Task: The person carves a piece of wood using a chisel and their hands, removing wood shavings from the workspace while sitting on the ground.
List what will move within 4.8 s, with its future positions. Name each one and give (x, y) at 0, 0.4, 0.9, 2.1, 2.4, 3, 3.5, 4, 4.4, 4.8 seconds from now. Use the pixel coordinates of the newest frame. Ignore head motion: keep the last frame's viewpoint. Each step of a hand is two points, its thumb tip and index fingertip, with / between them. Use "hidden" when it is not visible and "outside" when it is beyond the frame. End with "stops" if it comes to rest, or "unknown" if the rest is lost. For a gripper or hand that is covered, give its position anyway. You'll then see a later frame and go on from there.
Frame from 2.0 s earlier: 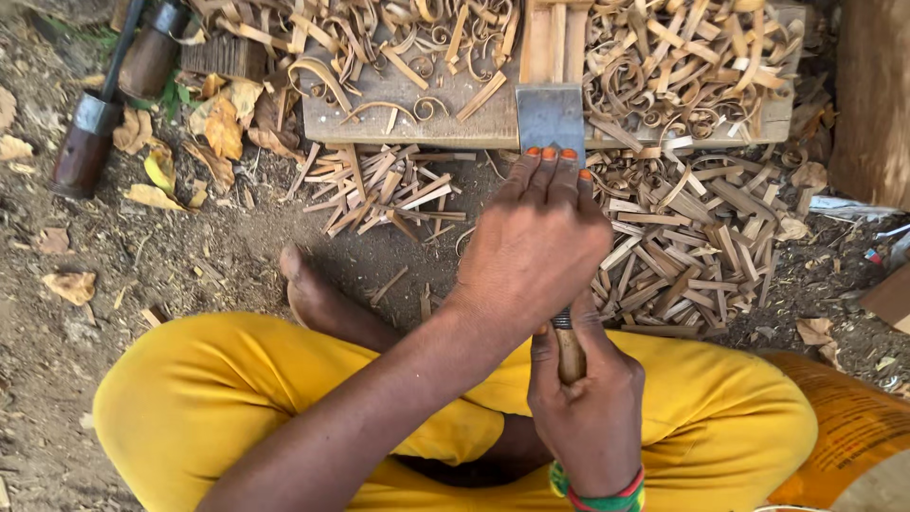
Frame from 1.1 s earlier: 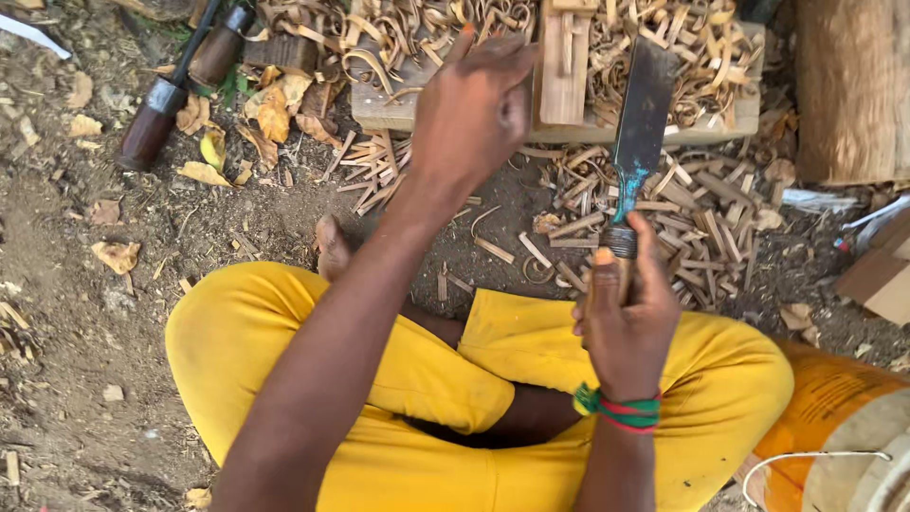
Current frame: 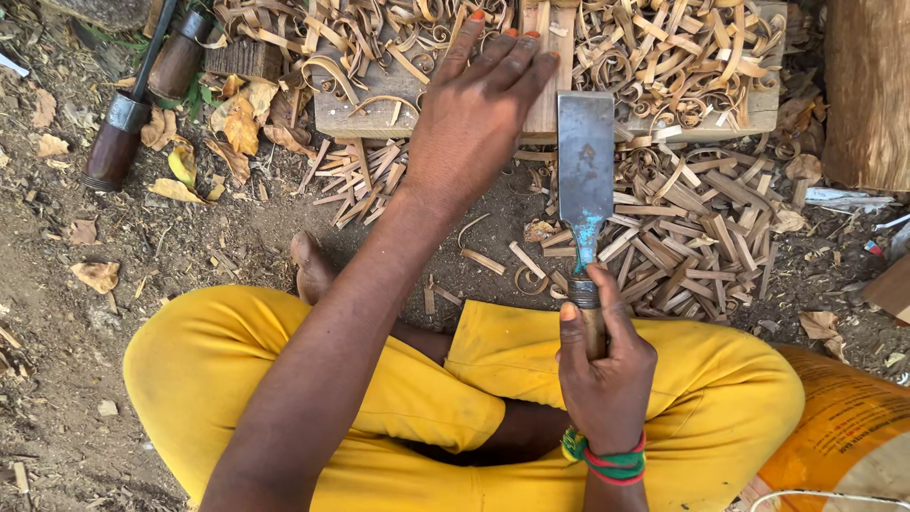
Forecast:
wide flat chisel with wooden handle: (586, 225) (600, 238) (590, 253) (517, 273) (517, 271) (511, 186) (604, 252) (533, 262) stops
small thin wooden strip: (545, 26) (572, 49) (552, 84) hidden hidden hidden (495, 114) (506, 97) stops
left hand: (517, 89)/(545, 57) (554, 98)/(559, 75) (530, 116)/(550, 87) (473, 161)/(506, 119) (469, 167)/(505, 123) (509, 166)/(520, 108) (450, 155)/(480, 103) (482, 152)/(509, 114) (497, 152)/(507, 123) (493, 141)/(510, 125)
right hand: (562, 308)/(588, 268) (580, 320)/(606, 279) (564, 337)/(595, 292) (502, 353)/(528, 313) (503, 350)/(526, 312) (502, 267)/(524, 222) (546, 325)/(577, 280) (510, 338)/(538, 302) stops

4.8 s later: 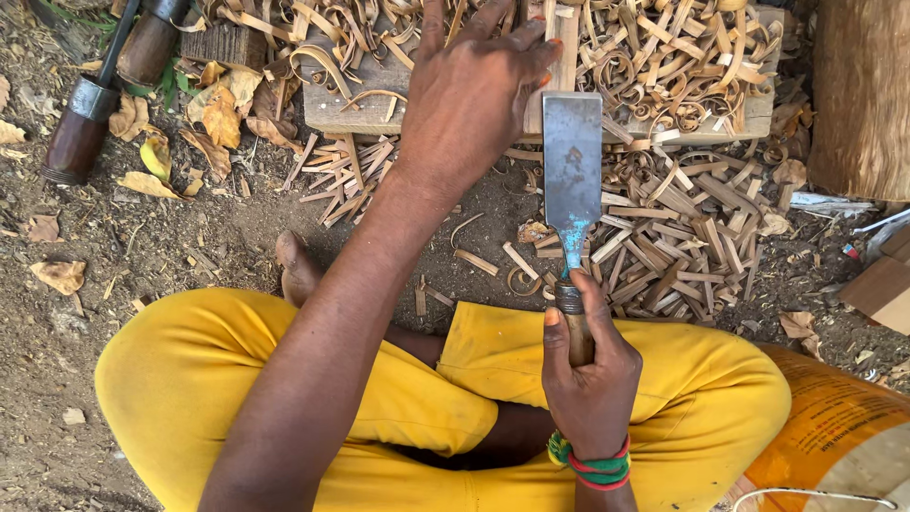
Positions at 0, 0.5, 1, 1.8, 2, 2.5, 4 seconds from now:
wide flat chisel with wooden handle: (573, 228) (559, 217) (557, 215) (559, 212) (564, 209) (555, 180) (567, 220)
left hand: (530, 81)/(552, 61) (499, 89)/(551, 54) (497, 89)/(550, 51) (499, 87)/(551, 51) (502, 89)/(551, 45) (560, 154)/(567, 113) (537, 82)/(540, 71)
right hand: (550, 311)/(577, 272) (540, 305)/(564, 264) (537, 303)/(562, 261) (542, 298)/(564, 260) (550, 296)/(568, 256) (538, 265)/(562, 221) (545, 297)/(567, 262)

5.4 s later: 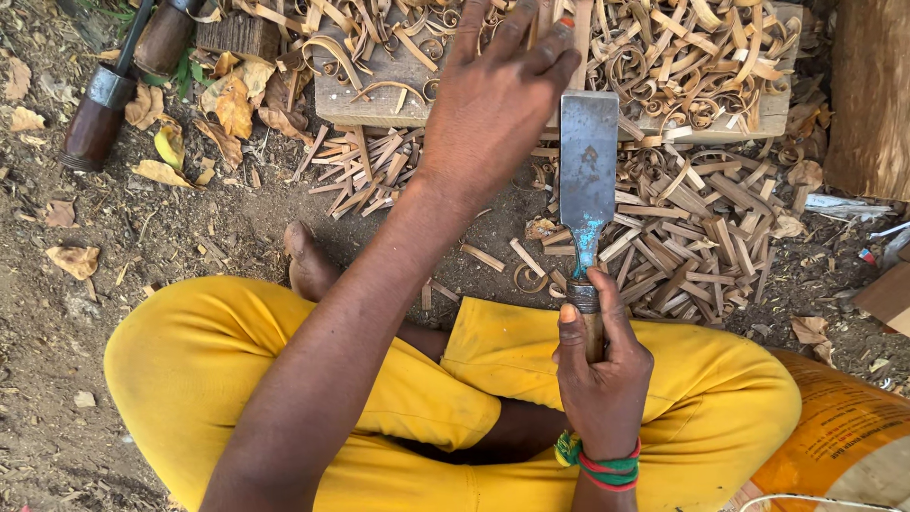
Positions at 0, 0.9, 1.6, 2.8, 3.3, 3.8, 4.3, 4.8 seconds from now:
wide flat chisel with wooden handle: (586, 228) (570, 210) (559, 154) (595, 199) (587, 207) (561, 219) stops
left hand: (524, 89)/(563, 52) (526, 96)/(579, 7) (561, 135)/(566, 76) (547, 81)/(550, 65) (522, 79)/(555, 46) (508, 94)/(554, 46) stops
right hand: (564, 310)/(590, 269) (551, 299)/(580, 256) (546, 252)/(564, 205) (569, 285)/(599, 243) (556, 293)/(593, 249) (540, 303)/(570, 262) stops

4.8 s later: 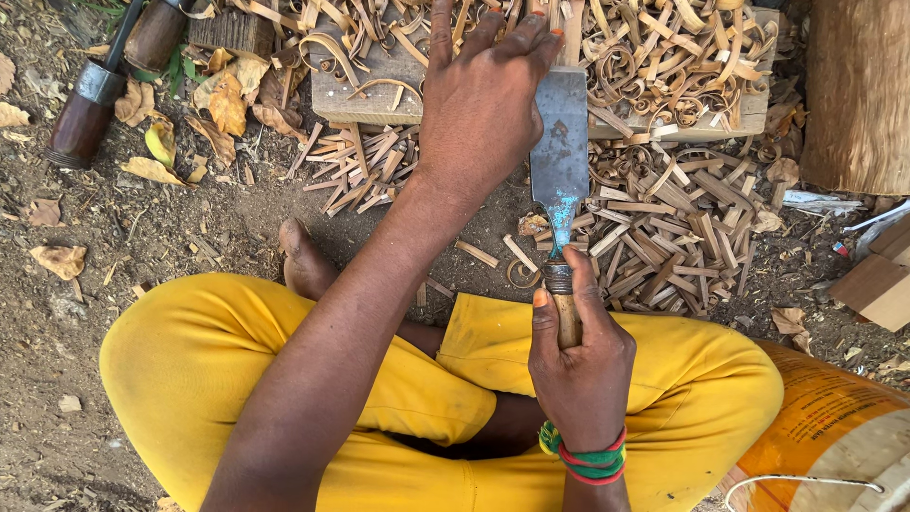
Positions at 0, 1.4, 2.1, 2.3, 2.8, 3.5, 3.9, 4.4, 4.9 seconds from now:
wide flat chisel with wooden handle: (560, 206) (617, 187) (557, 208) (556, 205) (557, 202) (571, 198) (563, 202) (559, 186) (559, 142)
left hand: (505, 84)/(551, 40) (487, 97)/(532, 25) (515, 103)/(558, 52) (527, 109)/(559, 49) (533, 117)/(556, 53) (542, 121)/(567, 68) (562, 194)/(565, 142) (565, 180)/(563, 176) (573, 127)/(578, 122)
right hand: (541, 294)/(568, 249) (569, 279)/(596, 233) (542, 288)/(565, 248) (540, 286)/(565, 247) (541, 282)/(566, 245) (559, 278)/(578, 245) (550, 298)/(577, 250) (546, 273)/(575, 224) (538, 227)/(560, 176)

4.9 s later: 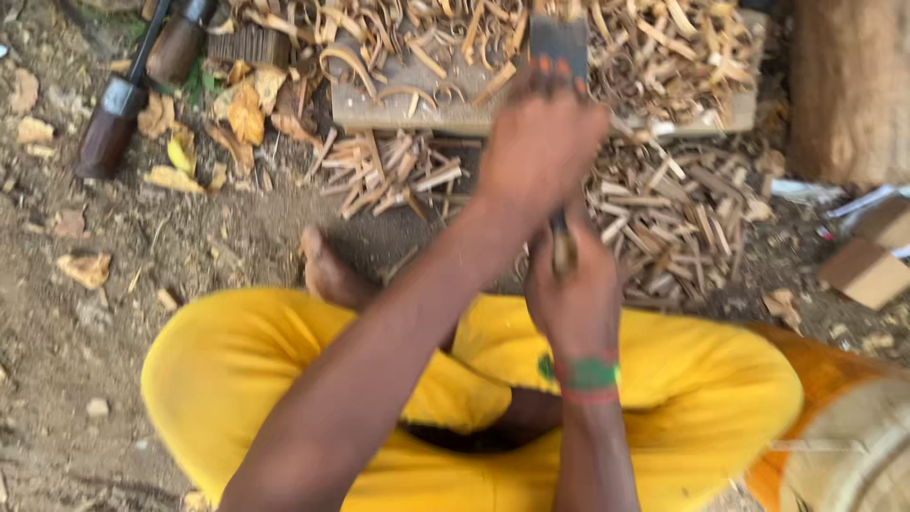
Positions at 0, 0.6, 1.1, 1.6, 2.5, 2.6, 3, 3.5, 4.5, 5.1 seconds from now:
wide flat chisel with wooden handle: (559, 142) (605, 191) (583, 195) (576, 190) (567, 145) (566, 125) (597, 158) (595, 190) (562, 127) (593, 193)
small thin wooden strip: (559, 34) (559, 34) (559, 24) (559, 15) (561, 23) (561, 23) (561, 27) (561, 27) hidden (559, 12)
left hand: (571, 127)/(577, 122) (457, 118)/(495, 73) (527, 69)/(561, 41) (512, 74)/(561, 47) (562, 106)/(557, 98) (566, 95)/(565, 99) (504, 121)/(531, 68) (499, 51)/(554, 7) (562, 92)/(564, 81) (520, 73)/(569, 37)
right hand: (542, 226)/(562, 176) (576, 248)/(594, 204) (569, 271)/(591, 232) (561, 264)/(582, 229) (555, 222)/(567, 179) (549, 212)/(566, 166) (569, 226)/(587, 182) (577, 265)/(601, 227) (546, 210)/(562, 166) (573, 263)/(596, 223)

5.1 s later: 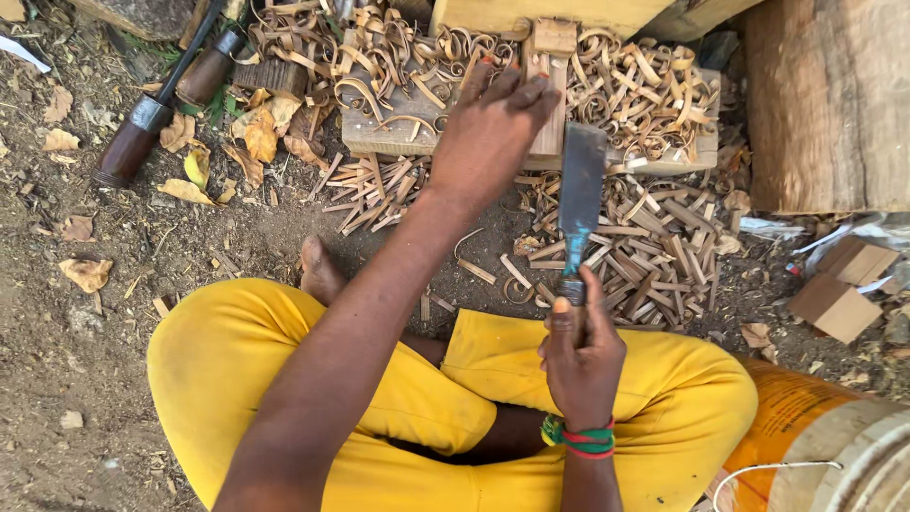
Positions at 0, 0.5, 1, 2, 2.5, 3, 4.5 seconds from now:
wide flat chisel with wooden handle: (576, 235) (562, 234) (554, 233) (548, 233) (548, 233) (557, 233) (548, 189)
left hand: (507, 123)/(552, 93) (542, 118)/(539, 107) (524, 137)/(538, 100) (505, 131)/(540, 101) (506, 131)/(542, 101) (507, 141)/(540, 102) (560, 176)/(567, 150)
right hand: (557, 302)/(580, 264) (540, 305)/(570, 265) (539, 304)/(567, 268) (537, 305)/(561, 270) (536, 307)/(561, 275) (548, 302)/(569, 269) (536, 269)/(558, 228)

